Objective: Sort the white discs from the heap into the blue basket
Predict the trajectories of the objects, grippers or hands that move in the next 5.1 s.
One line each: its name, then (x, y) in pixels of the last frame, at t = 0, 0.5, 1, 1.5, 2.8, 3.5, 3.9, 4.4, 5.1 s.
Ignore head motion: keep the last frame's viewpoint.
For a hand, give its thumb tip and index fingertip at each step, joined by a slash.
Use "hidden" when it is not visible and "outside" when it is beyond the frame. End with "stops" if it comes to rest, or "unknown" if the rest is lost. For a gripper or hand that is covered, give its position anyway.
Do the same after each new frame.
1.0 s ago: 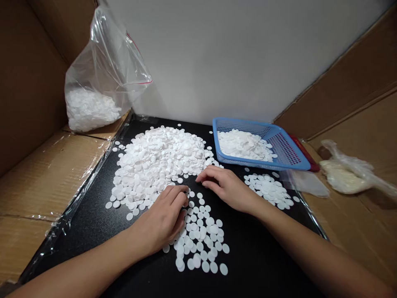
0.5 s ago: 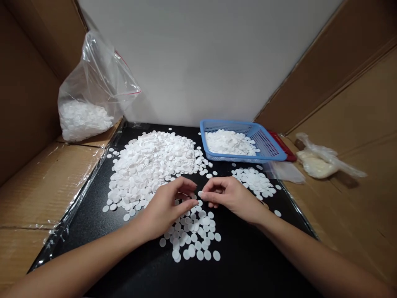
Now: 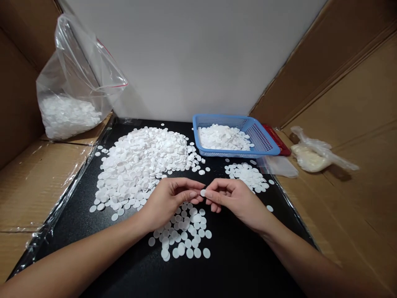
left hand: (200, 191)/(205, 188) (135, 187)/(141, 184) (148, 206)/(158, 192) (148, 198)/(159, 186) (162, 195)/(170, 194) (163, 196)/(171, 193) (156, 188)/(165, 184) (149, 184)/(161, 172) (160, 195)/(172, 194)
right hand: (202, 191)/(205, 199) (222, 175)/(227, 180) (166, 203)/(167, 208) (167, 190)/(168, 194) (176, 189)/(171, 191) (183, 183)/(185, 188) (174, 191)/(171, 190) (188, 175)/(183, 179) (176, 178)/(172, 179)

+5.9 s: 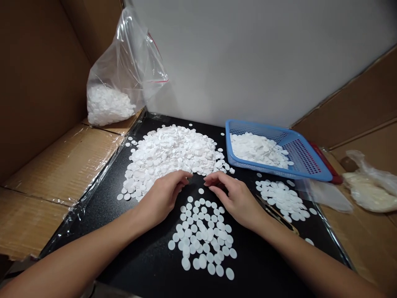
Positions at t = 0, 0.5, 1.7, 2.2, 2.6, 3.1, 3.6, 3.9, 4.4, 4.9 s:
left hand: (182, 183)/(192, 178) (198, 207)/(211, 188) (200, 209)/(208, 213) (193, 196)/(195, 199) (192, 196)/(195, 196) (189, 196)/(191, 200) (189, 193)/(193, 195) (190, 189)/(193, 191) (190, 190)/(189, 197) (187, 194)/(189, 199)
right hand: (212, 185)/(205, 184) (210, 184)/(206, 188) (209, 197)/(212, 195) (209, 196)/(213, 202) (211, 192)/(213, 196) (212, 189)/(216, 194) (209, 192)/(206, 197) (208, 191)/(204, 193) (204, 191)/(204, 198) (205, 198)/(207, 202)

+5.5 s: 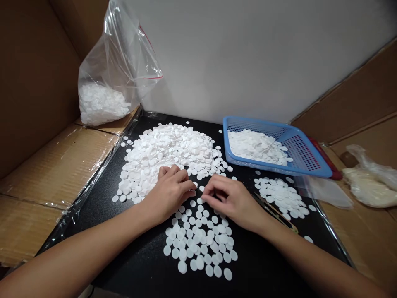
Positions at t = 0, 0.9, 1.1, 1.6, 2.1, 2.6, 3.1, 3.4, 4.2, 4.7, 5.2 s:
left hand: (193, 190)/(193, 191) (192, 188)/(190, 193) (191, 188)/(190, 193) (190, 190)/(192, 194) (188, 190)/(190, 193) (188, 189)/(188, 194) (173, 170)/(180, 169) (181, 193)/(183, 193) (186, 187)/(183, 190) (190, 193)/(191, 188) (192, 184)/(195, 184)
right hand: (203, 194)/(207, 199) (206, 188)/(206, 190) (205, 188)/(205, 191) (204, 186)/(202, 190) (210, 184)/(211, 190) (207, 185)/(211, 192) (207, 191)/(202, 199) (202, 187)/(198, 186) (208, 186)/(212, 191) (199, 191)/(200, 193) (195, 184)/(195, 185)

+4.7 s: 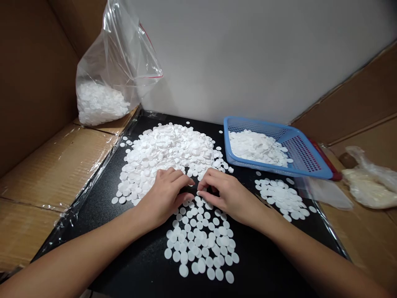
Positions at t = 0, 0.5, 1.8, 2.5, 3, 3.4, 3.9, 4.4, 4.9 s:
bunch of white discs: (202, 239) (202, 239) (202, 239) (202, 239) (202, 239) (202, 239) (202, 239) (201, 238) (204, 224)
left hand: (191, 195)/(193, 189) (194, 185)/(197, 185) (190, 193)/(197, 192) (178, 185)/(188, 186) (179, 183)/(189, 185) (180, 203)/(209, 192) (177, 193)/(194, 178) (188, 279)/(191, 220) (198, 224)/(209, 209)
right hand: (201, 192)/(201, 195) (197, 186)/(196, 186) (200, 188)/(203, 192) (201, 188)/(201, 191) (194, 193)/(192, 196) (262, 192)/(273, 201) (211, 239)/(203, 193) (200, 289)/(216, 214) (190, 241)/(198, 189)

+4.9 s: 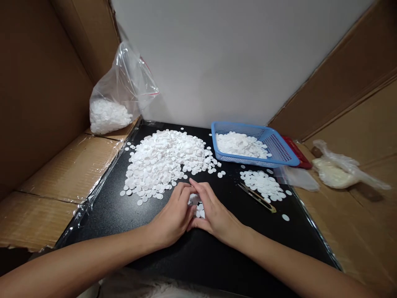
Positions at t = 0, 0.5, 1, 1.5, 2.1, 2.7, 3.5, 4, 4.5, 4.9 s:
bunch of white discs: (197, 207) (211, 177) (222, 152) (231, 130) hidden hidden hidden hidden hidden hidden
handful of white discs: hidden hidden hidden hidden hidden hidden hidden (180, 174) (189, 197) (192, 201)
left hand: (192, 206)/(200, 193) (200, 177)/(204, 183) (201, 172)/(205, 185) (209, 191)/(216, 195) (188, 192)/(196, 190) (195, 201)/(195, 204) (178, 178)/(176, 164) (182, 172)/(179, 173) (190, 211)/(192, 179) (198, 222)/(200, 182)
right hand: (187, 223)/(190, 177) (175, 227)/(177, 190) (175, 200)/(174, 196) (225, 129)/(223, 137) (219, 155)/(216, 161) (198, 207)/(201, 204) (233, 132)/(234, 135) (218, 165)/(214, 168) (205, 199)/(198, 189) (204, 203)/(196, 196)

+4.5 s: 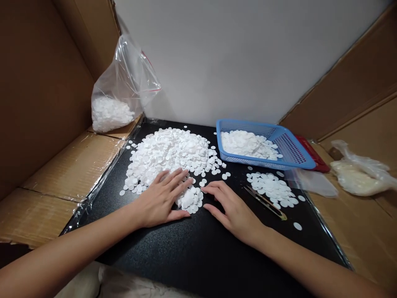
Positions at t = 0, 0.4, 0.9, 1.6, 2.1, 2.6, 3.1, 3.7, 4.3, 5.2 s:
handful of white discs: (190, 199) (194, 203) (194, 195) (195, 196) (195, 191) (196, 196) stops
left hand: (191, 214)/(194, 179) (199, 226)/(203, 183) (199, 214)/(200, 171) (196, 216)/(200, 194) (205, 203)/(204, 206) (201, 208)/(200, 208) (187, 205)/(188, 198) (184, 200)/(186, 201) (194, 207)/(193, 207) (188, 216)/(187, 219)
right hand: (208, 201)/(200, 191) (206, 205)/(197, 198) (218, 199)/(219, 204) (214, 200)/(210, 200) (219, 198)/(228, 204) (222, 197)/(222, 201) (220, 194)/(210, 194) (202, 196)/(205, 194) (212, 209)/(212, 216) (195, 209)/(196, 210)

